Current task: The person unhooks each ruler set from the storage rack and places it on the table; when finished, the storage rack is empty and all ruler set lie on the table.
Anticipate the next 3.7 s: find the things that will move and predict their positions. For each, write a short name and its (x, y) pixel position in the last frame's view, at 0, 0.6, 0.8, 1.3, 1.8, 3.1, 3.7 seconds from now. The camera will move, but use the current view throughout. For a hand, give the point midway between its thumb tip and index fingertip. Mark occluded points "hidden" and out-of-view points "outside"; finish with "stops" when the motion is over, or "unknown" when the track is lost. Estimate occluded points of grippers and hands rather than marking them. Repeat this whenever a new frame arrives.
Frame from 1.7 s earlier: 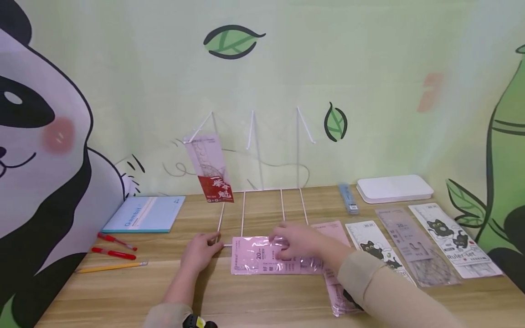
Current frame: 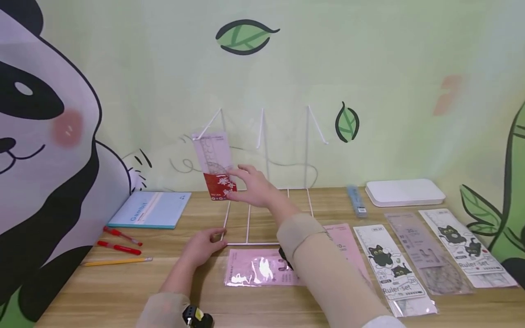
red and pale pink ruler set packet: (217, 168) (216, 168) (227, 167) (238, 164) (233, 173) (278, 250) (281, 297)
right hand: (228, 180) (224, 172) (232, 166) (239, 153) (233, 162) (265, 235) (262, 280)

